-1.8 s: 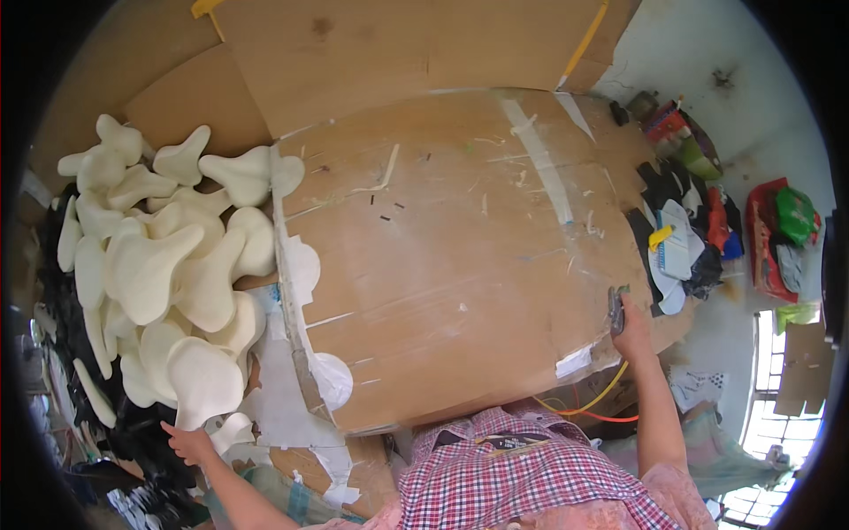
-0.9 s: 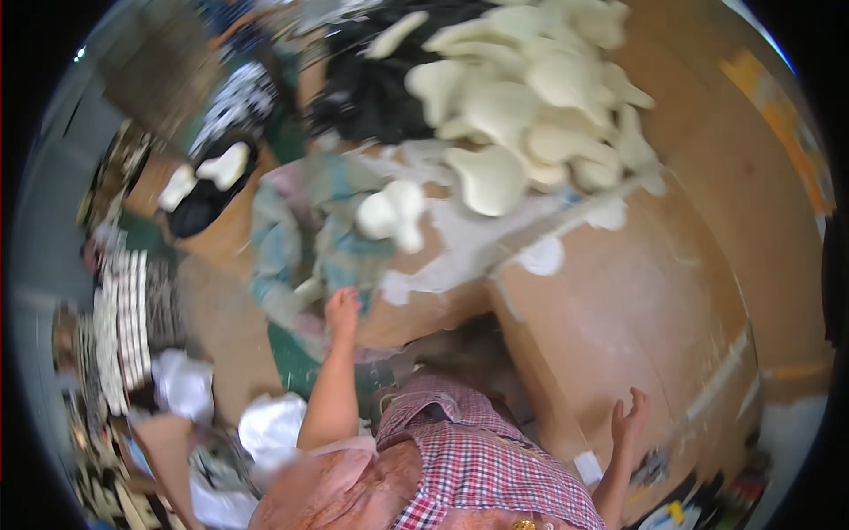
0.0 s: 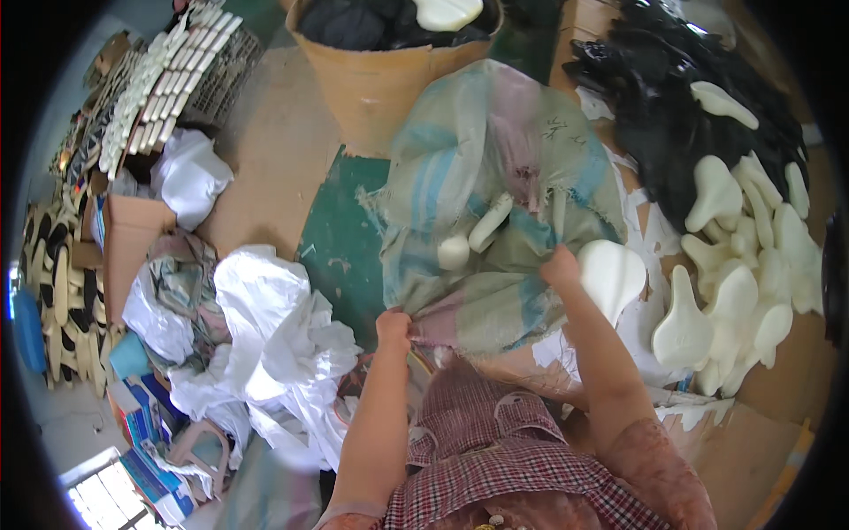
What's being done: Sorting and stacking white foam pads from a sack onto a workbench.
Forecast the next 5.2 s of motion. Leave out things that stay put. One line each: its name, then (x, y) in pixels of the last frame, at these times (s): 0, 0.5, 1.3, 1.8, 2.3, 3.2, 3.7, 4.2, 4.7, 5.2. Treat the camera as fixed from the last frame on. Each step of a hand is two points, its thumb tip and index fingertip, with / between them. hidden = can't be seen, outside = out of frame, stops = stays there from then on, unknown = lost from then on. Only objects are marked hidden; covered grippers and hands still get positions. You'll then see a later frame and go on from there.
striped green woven sack: (491, 212) (429, 270) (411, 258) (405, 259) (404, 238) (408, 233) (422, 204) (460, 218) (474, 208) (441, 219)
left hand: (405, 312)/(392, 302) (319, 367)/(322, 350) (378, 404)/(378, 384) (383, 404)/(379, 385) (368, 391)/(366, 370) (288, 351)/(287, 340) (290, 324)/(288, 317) (280, 303)/(266, 292) (509, 280)/(497, 265) (403, 302)/(403, 300)
right hand: (546, 264)/(554, 246) (505, 368)/(487, 362) (515, 301)/(510, 274) (392, 107)/(396, 83) (383, 258)/(388, 249) (441, 143)/(429, 133) (467, 115)/(469, 106) (490, 297)/(498, 292) (546, 210)/(543, 202) (493, 246)/(487, 247)

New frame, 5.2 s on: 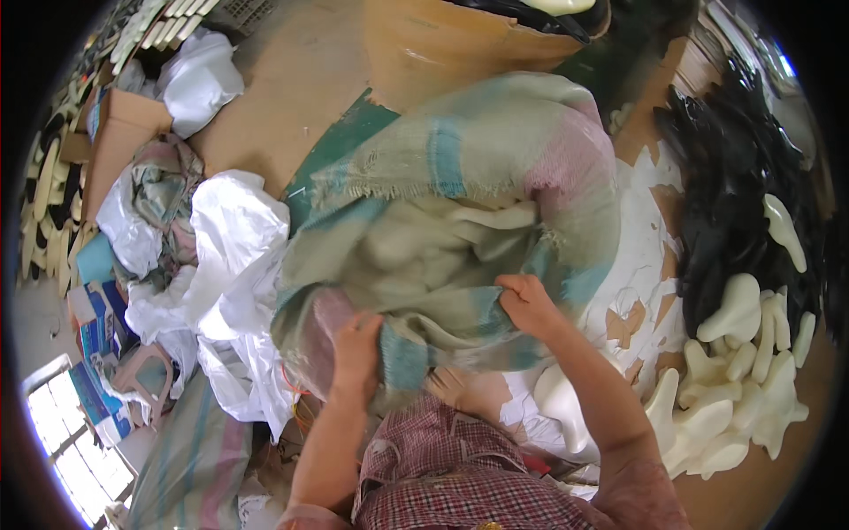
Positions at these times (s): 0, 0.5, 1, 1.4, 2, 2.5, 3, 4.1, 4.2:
striped green woven sack: (451, 232) (365, 249) (446, 193) (436, 220) (495, 263) (358, 286) (335, 322) (387, 268) (401, 272)
left hand: (377, 317)/(377, 311) (306, 234)/(311, 229) (478, 137)/(476, 145) (308, 236)/(263, 225) (364, 202)/(370, 187) (246, 268)/(247, 258) (260, 332)/(269, 317) (250, 249)/(243, 224) (243, 244)/(228, 224)
right hand: (503, 292)/(495, 287) (428, 110)/(415, 100) (600, 34)/(589, 37) (626, 137)/(618, 146) (670, 396)/(660, 410) (435, 440)/(429, 448) (359, 382)/(340, 360) (455, 242)/(445, 237) (480, 228)/(475, 218)

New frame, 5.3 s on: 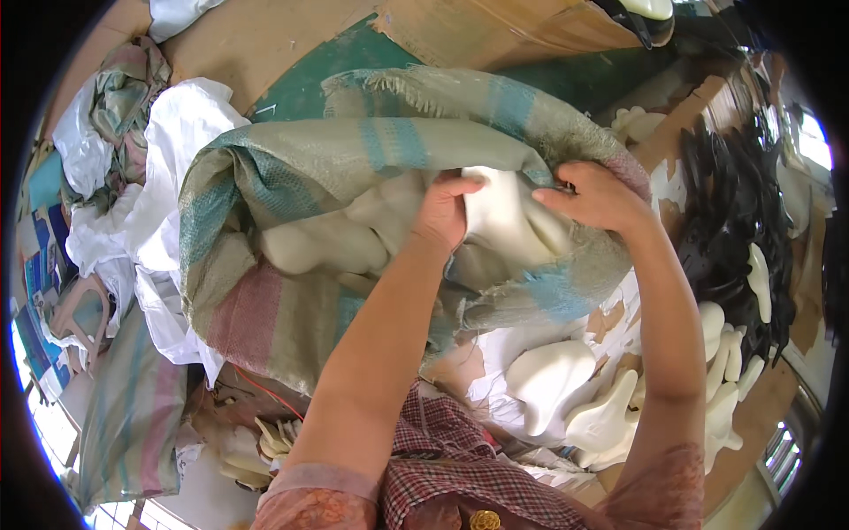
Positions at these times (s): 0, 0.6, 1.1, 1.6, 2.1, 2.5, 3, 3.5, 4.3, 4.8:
striped green woven sack: (398, 225) (398, 225) (398, 225) (391, 205) (414, 277) (410, 292) (414, 244) (401, 235) stops
stack of white foam pads: (504, 215) (536, 234) (519, 363) outside (550, 514) (562, 514) stops
stack of white foam pads: hidden hidden hidden hidden hidden hidden hidden (419, 228) (404, 223) (394, 217)
stack of white foam pads: hidden hidden hidden hidden hidden hidden hidden (329, 239) (306, 232) (302, 239)
left hand: (482, 186)/(489, 163) (524, 254)/(535, 197) (312, 395)/(325, 234) (297, 249)/(299, 231) (344, 315)/(335, 290) (306, 327)/(302, 306) (327, 270)/(330, 262) (314, 251)/(318, 248) (348, 241)/(369, 216) (336, 250)/(361, 230)
right hand: (547, 193)/(566, 185) (560, 249)/(577, 204) (543, 460)/(688, 404) outside outside (567, 514)/(573, 516) (326, 313)/(323, 293) (474, 218)/(487, 211) (398, 254)/(446, 215) (385, 236)/(429, 214)

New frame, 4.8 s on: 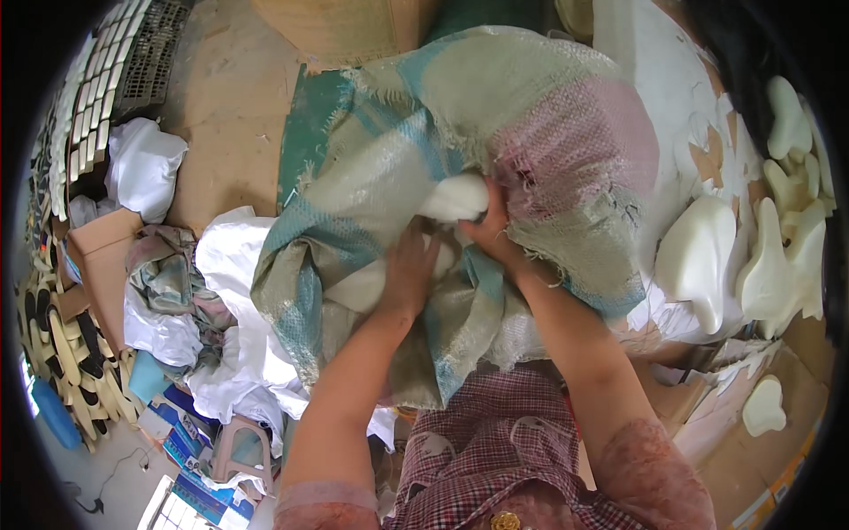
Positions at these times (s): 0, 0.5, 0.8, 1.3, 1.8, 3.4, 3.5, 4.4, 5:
striped green woven sack: (458, 199) (458, 199) (458, 199) (458, 199) (458, 199) (458, 199) (458, 199) (458, 199) (500, 236)
stack of white foam pads: (454, 199) (437, 194) (513, 232) (758, 449) (718, 498) (734, 457) (734, 457) (734, 457) hidden
stack of white foam pads: (385, 276) (393, 282) (422, 359) outside (730, 495) (748, 426) stops
left hand: (424, 264)/(432, 232) (411, 301)/(408, 251) (417, 426)/(406, 375) outside/(766, 491) (752, 491)/(776, 458) (806, 388)/(808, 367) (793, 400)/(795, 381) (731, 387)/(742, 375) (361, 215)/(340, 193)
right hand: (457, 221)/(479, 172) (445, 227)/(464, 171) (582, 302)/(604, 238) unknown

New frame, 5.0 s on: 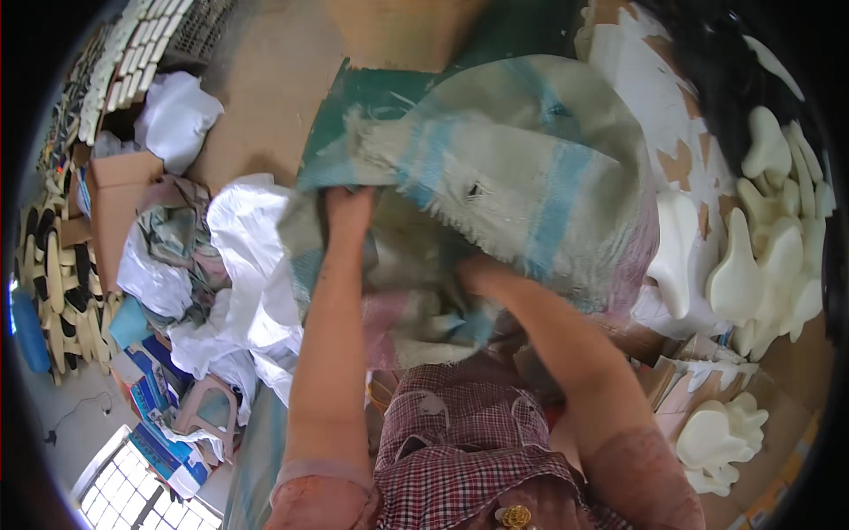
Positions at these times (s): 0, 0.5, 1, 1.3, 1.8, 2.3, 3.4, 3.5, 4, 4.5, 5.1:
striped green woven sack: (484, 205) (440, 215) (440, 215) (452, 222) (392, 250) stops
stack of white foam pads: hidden hidden (429, 248) (412, 247) (399, 205) (374, 206) (352, 330) (371, 339) (360, 297) (385, 342) (381, 307)
left hand: (377, 172)/(364, 154) (412, 250)/(406, 237) (424, 258)/(428, 241) (393, 257)/(392, 252) (361, 207)/(357, 177) (368, 214)/(363, 193) (354, 349)/(350, 311) (376, 353)/(377, 314) (370, 313)/(365, 277) (382, 367)/(383, 329) (360, 336)/(351, 314)
right hand: (475, 276)/(467, 273) (459, 245)/(458, 235) (470, 273)/(460, 259) (494, 245)/(497, 212) (426, 182)/(427, 165) (405, 188)/(395, 178) (426, 300)/(437, 294) (425, 284)/(441, 278) (414, 280)/(418, 282) (406, 268)/(401, 246) (408, 236)/(407, 215)

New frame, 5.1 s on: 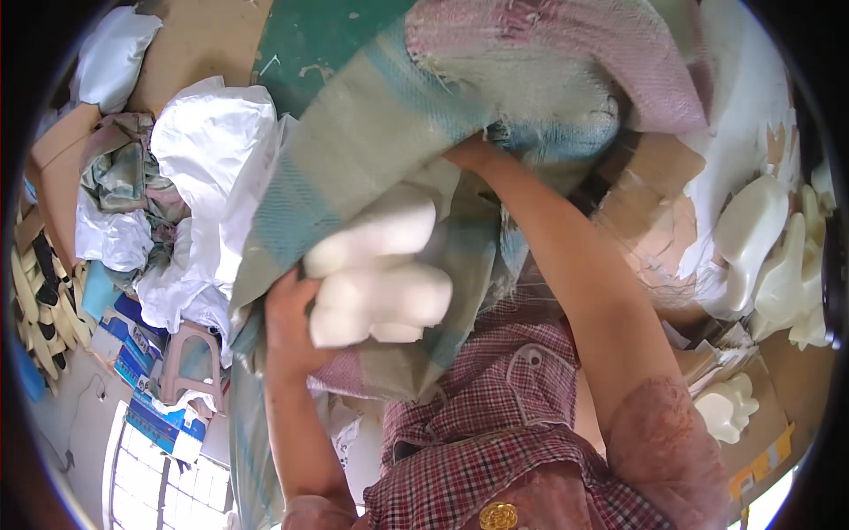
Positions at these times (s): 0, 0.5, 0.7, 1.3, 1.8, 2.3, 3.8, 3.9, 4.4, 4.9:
stack of white foam pads: (378, 272) (320, 321) (318, 322) (305, 293) (303, 283) (310, 293) (711, 505) (695, 493) (676, 424) (675, 432)
stack of white foam pads: hidden hidden hidden hidden hidden hidden (667, 527) (657, 507) (651, 456) (647, 484)
left hand: (352, 323)/(333, 290) (250, 331)/(223, 305) (242, 340)/(211, 313) (210, 345)/(186, 318) (249, 342)/(217, 290) (282, 342)/(256, 300) (719, 523)/(758, 469) (710, 515)/(746, 468) (683, 429)/(702, 410) (666, 440)/(679, 428)
right hand: (405, 145)/(401, 113) (369, 186)/(367, 149) (370, 200)/(366, 166) (401, 175)/(402, 126) (398, 154)/(397, 106) (407, 155)/(413, 124) outside (651, 517)/(665, 519) (644, 472)/(645, 480) (632, 498)/(636, 490)

